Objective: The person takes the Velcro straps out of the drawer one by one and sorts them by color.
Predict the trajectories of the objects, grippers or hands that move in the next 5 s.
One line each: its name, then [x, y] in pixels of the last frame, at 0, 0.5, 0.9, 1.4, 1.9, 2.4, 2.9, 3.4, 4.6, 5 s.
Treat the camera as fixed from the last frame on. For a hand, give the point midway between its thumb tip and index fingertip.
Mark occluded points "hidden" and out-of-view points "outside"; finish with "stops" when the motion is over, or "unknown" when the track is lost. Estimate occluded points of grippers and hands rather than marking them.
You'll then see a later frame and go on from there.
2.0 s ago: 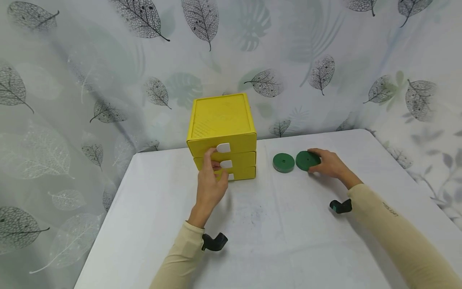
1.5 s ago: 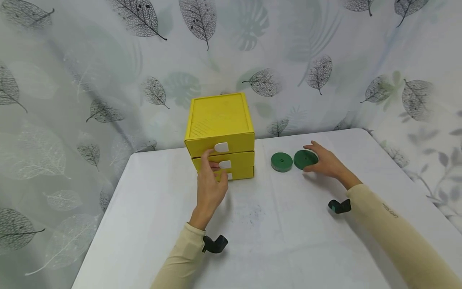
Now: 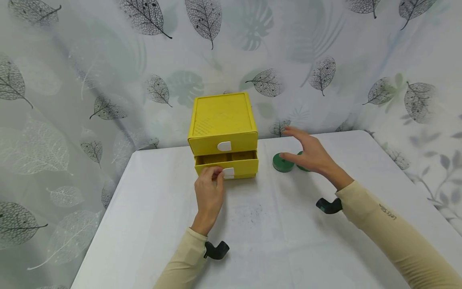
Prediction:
yellow plastic drawer with white handle: [227, 166] [227, 169] [227, 172] [228, 175] [228, 177] [228, 180] [229, 181] stops
smaller yellow Velcro roll: [242, 157] [242, 157] [242, 157] [242, 157] [242, 157] [242, 157] [247, 175] [247, 176] [244, 174] [244, 174]
left hand: [225, 172] [225, 177] [225, 183] [226, 189] [225, 193] [225, 197] [226, 200] [226, 201] [224, 204] [225, 207]
right hand: [284, 144] [277, 145] [271, 148] [261, 156] [252, 163] [243, 172] [246, 178] [245, 179] [241, 176] [242, 177]

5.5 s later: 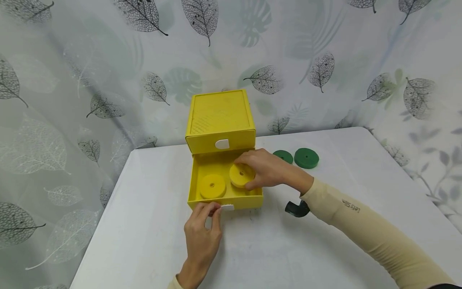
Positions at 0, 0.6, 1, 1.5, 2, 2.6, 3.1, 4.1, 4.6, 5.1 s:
smaller yellow Velcro roll: [242, 174] [243, 174] [247, 170] [258, 165] [266, 164] [274, 163] [279, 164] [283, 169] [285, 172] [286, 173]
left hand: [223, 209] [223, 213] [222, 216] [222, 218] stops
right hand: [241, 176] [242, 176] [247, 172] [258, 167] [266, 164] [274, 164] [279, 165] [284, 169] [285, 173] [286, 174]

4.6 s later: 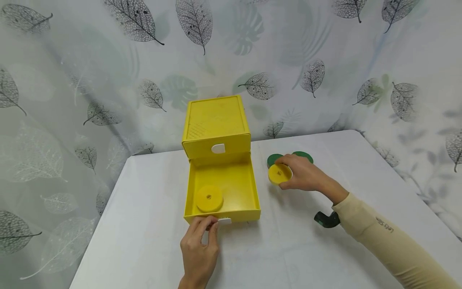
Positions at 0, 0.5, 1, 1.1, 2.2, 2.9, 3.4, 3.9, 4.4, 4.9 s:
right hand: [280, 175] [281, 176] [282, 179] [282, 180] [283, 181] [271, 168] [246, 173] [226, 187] [217, 197] [213, 201]

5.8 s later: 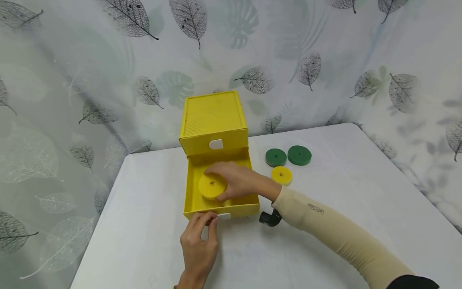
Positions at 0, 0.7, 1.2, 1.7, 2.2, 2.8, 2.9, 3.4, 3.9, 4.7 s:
larger yellow Velcro roll: [212, 185] [219, 178] [223, 176] [228, 174] [235, 169] [242, 166] [244, 165] [256, 160] [271, 155] [287, 154]
right hand: [213, 187] [218, 180] [222, 178] [227, 176] [235, 171] [241, 168] [244, 167] [256, 161] [271, 155] [286, 155]

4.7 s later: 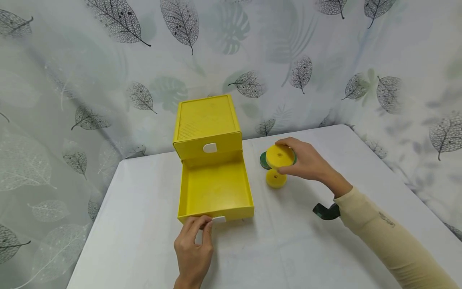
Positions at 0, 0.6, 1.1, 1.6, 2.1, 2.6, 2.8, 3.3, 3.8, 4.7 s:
larger yellow Velcro roll: [280, 157] [289, 160] [295, 164] [298, 169] [299, 171] [299, 175] stops
left hand: [214, 222] [214, 221] [214, 222] [214, 222] [212, 222] [213, 222] [213, 222] [213, 222] [214, 222] [212, 209]
right hand: [279, 157] [289, 161] [294, 165] [299, 169] [299, 171] [299, 174] [299, 174] [298, 175] [298, 176] [284, 172]

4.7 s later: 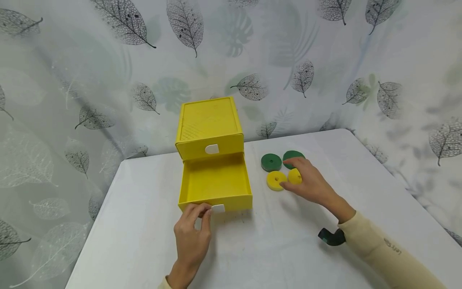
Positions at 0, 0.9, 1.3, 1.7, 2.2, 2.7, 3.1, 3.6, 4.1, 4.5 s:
yellow plastic drawer with white handle: [216, 185] [216, 175] [215, 170] [215, 168] [214, 166] stops
yellow plastic drawer with white handle: hidden hidden hidden [220, 177] [220, 177] [220, 177] [219, 175] [218, 179] [219, 185] [220, 190]
left hand: [213, 210] [214, 190] [213, 182] [213, 180] [214, 178] [214, 176] [217, 177] [218, 184] [219, 192] [220, 201]
right hand: [285, 174] [264, 189] [260, 192] [257, 193] [253, 195] [253, 197] [252, 198] [251, 195] [246, 185] [240, 180]

